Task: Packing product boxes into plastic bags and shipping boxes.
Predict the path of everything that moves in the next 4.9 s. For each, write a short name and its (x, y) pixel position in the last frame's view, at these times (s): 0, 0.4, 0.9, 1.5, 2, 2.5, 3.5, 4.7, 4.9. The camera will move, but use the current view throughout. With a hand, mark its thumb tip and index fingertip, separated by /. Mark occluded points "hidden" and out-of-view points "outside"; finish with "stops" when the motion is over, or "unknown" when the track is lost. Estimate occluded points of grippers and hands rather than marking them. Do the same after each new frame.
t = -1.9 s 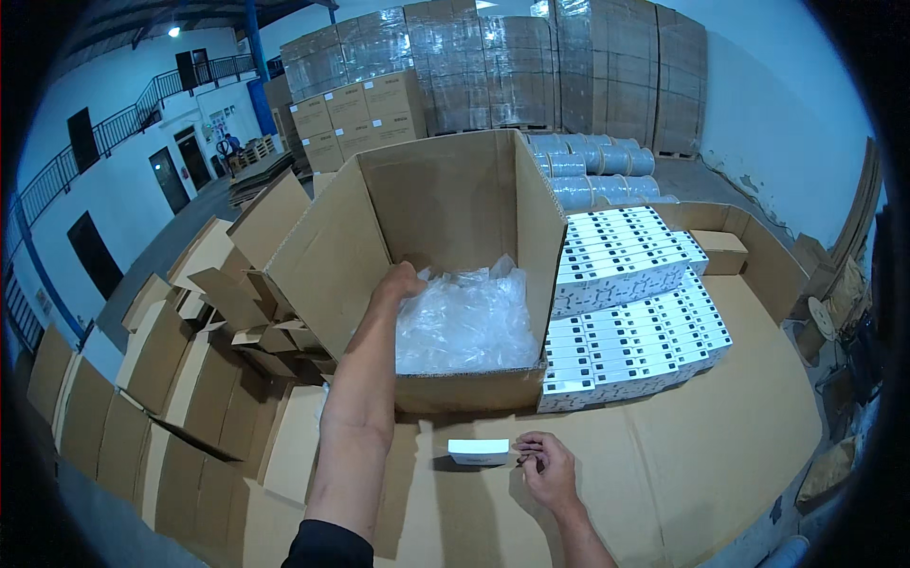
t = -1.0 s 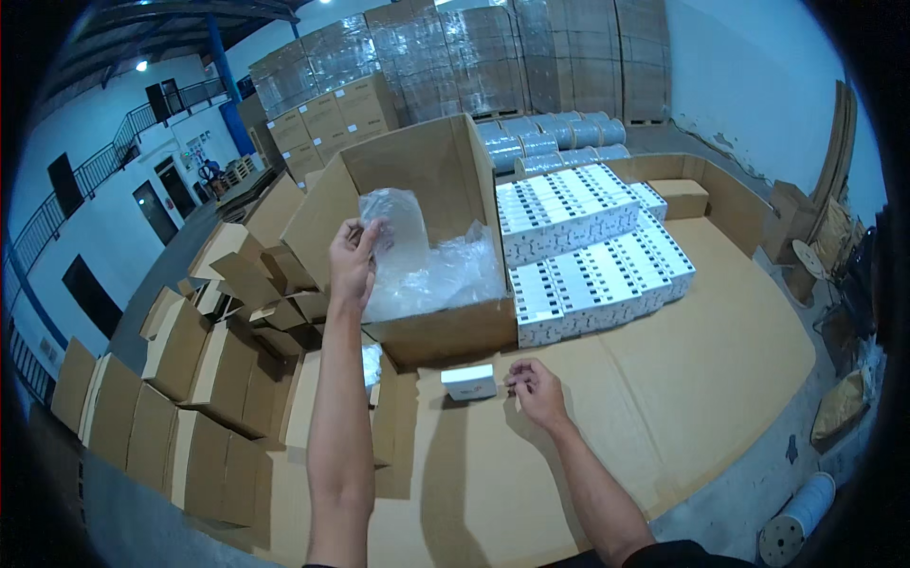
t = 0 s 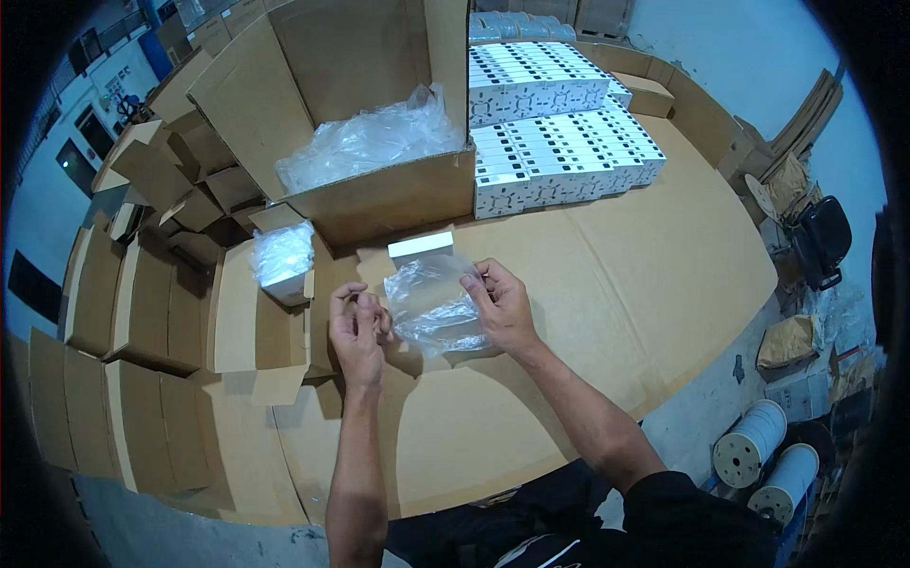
clear plastic bag: (434, 305) (438, 316) (429, 323) (428, 319) (429, 319) (432, 305) (454, 272) (427, 322) (428, 320)
left hand: (374, 299)/(369, 281) (400, 305)/(399, 296) (383, 301)/(381, 304) (378, 300)/(369, 309) (368, 299)/(371, 298) (364, 301)/(364, 290) (431, 331)/(423, 313) (419, 319)/(391, 305) (437, 324)/(398, 308)
right hand: (464, 279)/(465, 283) (452, 285)/(456, 290) (443, 287)/(450, 291) (442, 291)/(454, 294) (442, 294)/(455, 295) (458, 275)/(467, 286) (506, 244)/(505, 263) (451, 285)/(447, 287) (470, 268)/(471, 248)

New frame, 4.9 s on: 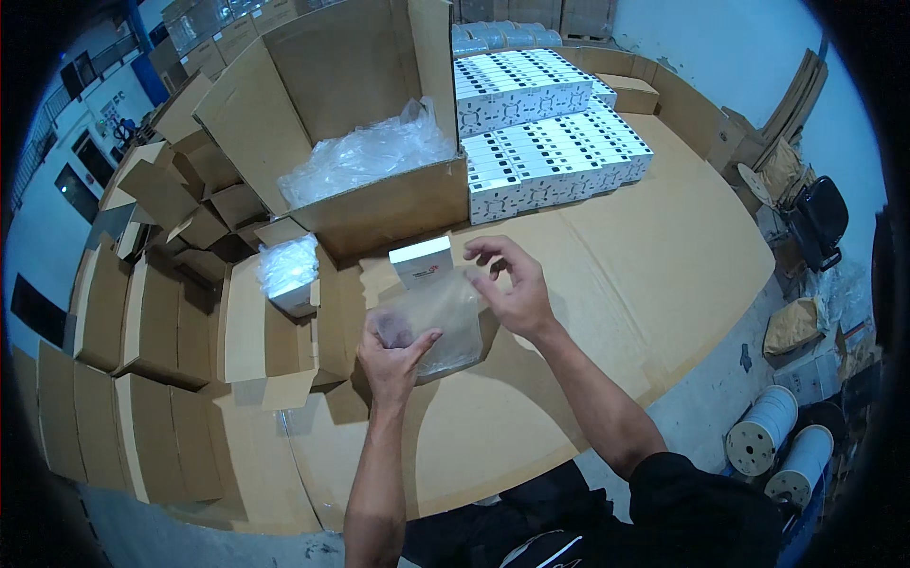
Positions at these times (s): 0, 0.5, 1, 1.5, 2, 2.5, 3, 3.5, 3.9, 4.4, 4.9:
small white product box: (421, 260) (421, 260) (421, 260) (421, 260) (428, 247) (432, 226) (426, 239) (432, 228) (427, 249) (421, 283) (397, 291)
clear plastic bag: (431, 325) (426, 338) (423, 319) (416, 305) (421, 314) (427, 320) (417, 317) (413, 314) (412, 312) (418, 313) (410, 309)
left hand: (440, 328)/(402, 315) (431, 327)/(395, 314) (449, 344)/(412, 309) (435, 340)/(398, 304) (434, 350)/(400, 302) (436, 355)/(403, 303) (427, 344)/(394, 308) (423, 342)/(391, 309) (422, 340)/(387, 306) (427, 340)/(393, 306) (386, 306)/(379, 299)
right hand: (468, 272)/(468, 252) (430, 322)/(426, 310) (413, 306)/(414, 305) (463, 240)/(453, 221) (449, 254)/(447, 231) (460, 240)/(472, 223) (459, 246)/(468, 231) (466, 240)/(477, 226) (458, 249)/(467, 235) (442, 266)/(449, 254) (433, 266)/(433, 251)

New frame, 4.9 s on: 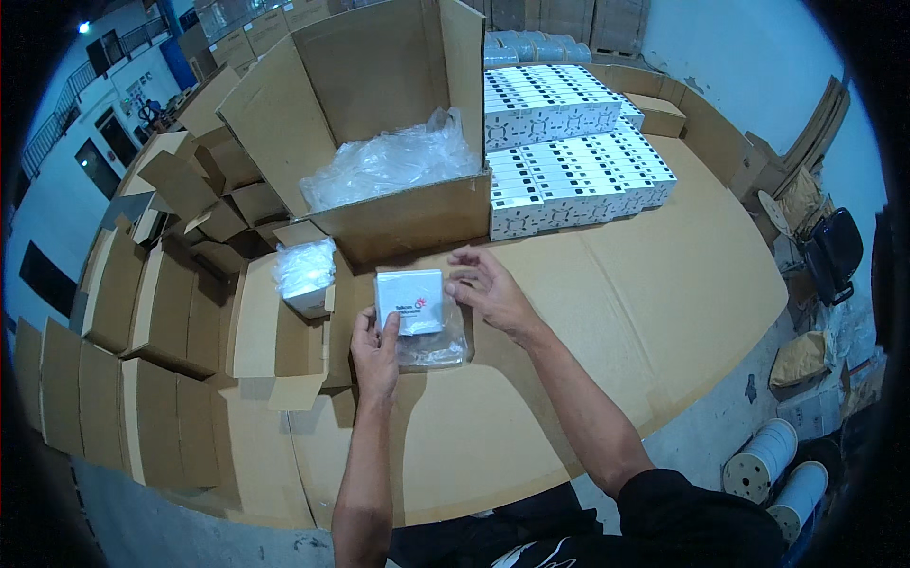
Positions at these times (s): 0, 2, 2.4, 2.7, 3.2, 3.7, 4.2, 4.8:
small white product box: (409, 302) (423, 318) (433, 324) (433, 326) (430, 324) (434, 326) (425, 329) (342, 271)
clear plastic bag: (421, 321) (421, 311) (432, 319) (431, 320) (429, 317) (435, 321) (429, 324) (356, 260)
left hand: (397, 316)/(391, 308) (372, 312)/(369, 302) (404, 318)/(403, 308) (397, 315)/(390, 331) (398, 311)/(387, 321) (407, 321)/(395, 307) (425, 324)/(415, 304) (426, 419)/(399, 385)
right hand: (447, 281)/(448, 266) (433, 308)/(432, 283) (443, 306)/(437, 303) (444, 305)/(447, 305) (462, 321)/(448, 302) (447, 325)/(433, 303) (450, 324)/(435, 304) (390, 270)/(385, 248)

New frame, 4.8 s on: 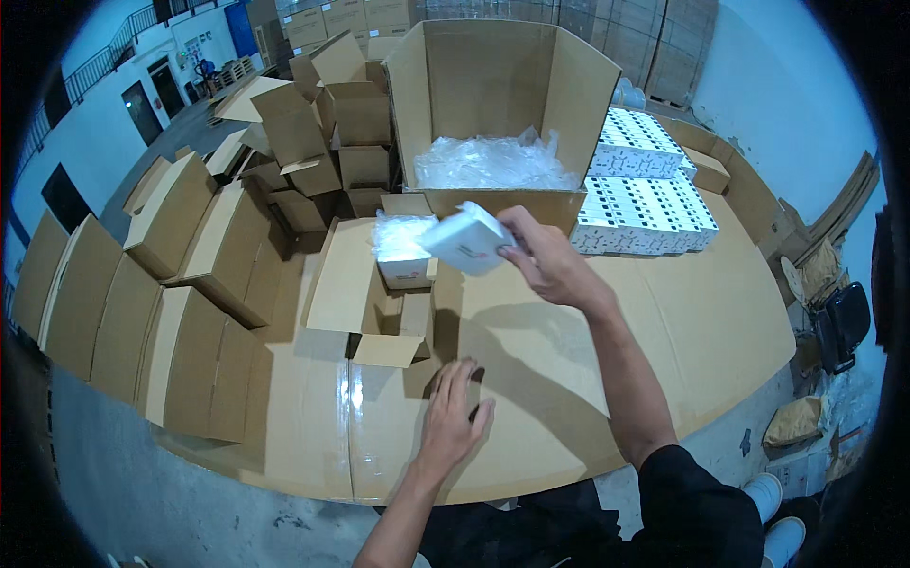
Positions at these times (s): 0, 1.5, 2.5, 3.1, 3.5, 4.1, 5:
small white product box: (468, 241) (390, 273) hidden hidden hidden (392, 276) (392, 276)
clear plastic bag: (466, 239) (390, 268) hidden hidden hidden (393, 270) (393, 270)
small white product box: hidden hidden (687, 172) (679, 170) (680, 178) (721, 202) (527, 280)
left hand: (486, 401)/(470, 364) (475, 417)/(469, 392) (610, 349)/(610, 319) (614, 348)/(616, 318) (613, 348)/(615, 320) (612, 336)/(612, 309) (492, 285)/(489, 274)
right hand: (497, 253)/(496, 234) (409, 274)/(403, 266) (689, 181)/(684, 168) (680, 188)/(680, 172) (682, 187)/(681, 175) (726, 210)/(727, 198) (537, 305)/(540, 289)

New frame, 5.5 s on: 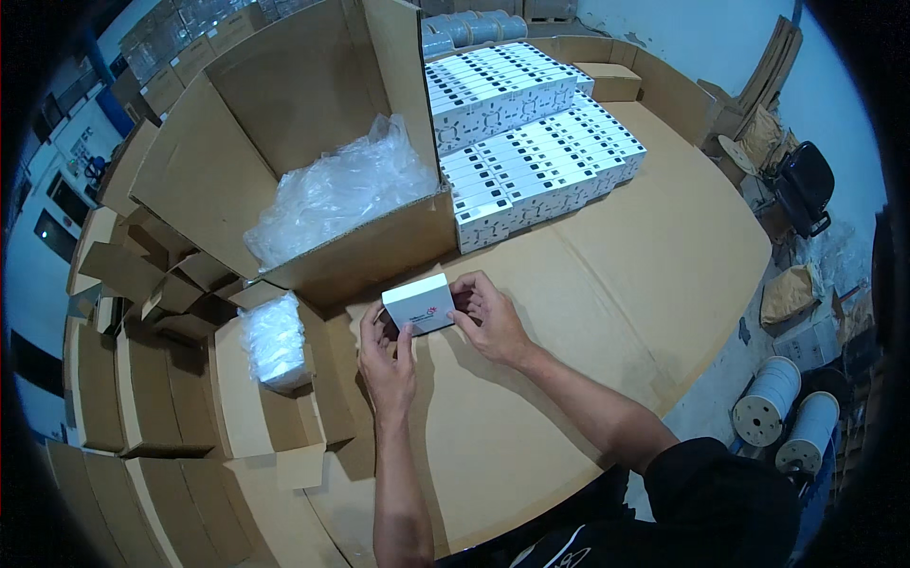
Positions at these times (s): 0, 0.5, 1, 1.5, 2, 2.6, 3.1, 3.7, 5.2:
clear plastic bag: hidden hidden hidden hidden (349, 191) (312, 176) (452, 360) (440, 369) (449, 376)
left hand: (406, 327)/(382, 304) (407, 326)/(385, 304) (381, 332)/(361, 312) (334, 161)/(327, 160) (358, 179)/(348, 181) (282, 202)/(285, 207) (417, 371)/(414, 377) (418, 368)/(403, 350) (428, 389)/(421, 364)
right hand: (451, 311)/(455, 292) (455, 308)/(452, 282) (484, 306)/(470, 275) (482, 312)/(468, 289) (480, 319)/(466, 295) (479, 298)/(469, 281) (466, 322)/(444, 319) (439, 334)/(441, 343) (460, 326)/(454, 342)

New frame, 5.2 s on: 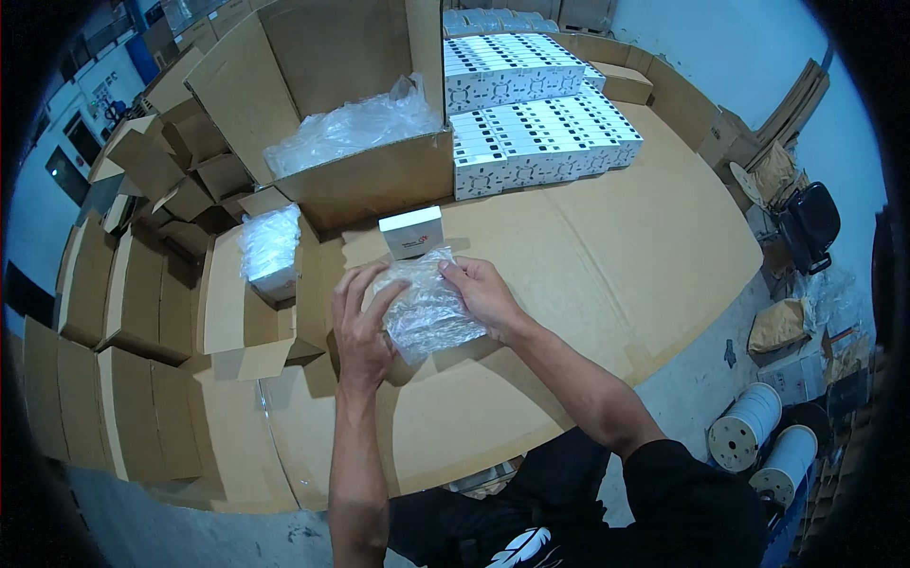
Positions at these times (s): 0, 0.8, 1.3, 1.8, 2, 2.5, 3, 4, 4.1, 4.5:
clear plastic bag: (427, 305) (413, 302) (409, 302) (418, 295) (428, 306) (431, 315) (432, 318) (429, 316) (429, 316) (423, 311)
left hand: (404, 313)/(401, 281) (364, 279)/(376, 287) (355, 282)/(369, 287) (417, 296)/(397, 285) (426, 308)/(403, 296) (436, 315)/(412, 295) (437, 316)/(412, 297) (433, 314)/(405, 298) (432, 314)/(405, 299) (424, 311)/(397, 294)
right hand: (444, 261)/(437, 277) (436, 265)/(435, 273) (426, 273)/(425, 285) (445, 255)/(442, 268) (454, 252)/(459, 234) (437, 281)/(434, 262) (441, 278)/(439, 266) (440, 280)/(447, 275) (438, 281)/(447, 277) (438, 295)/(440, 282)

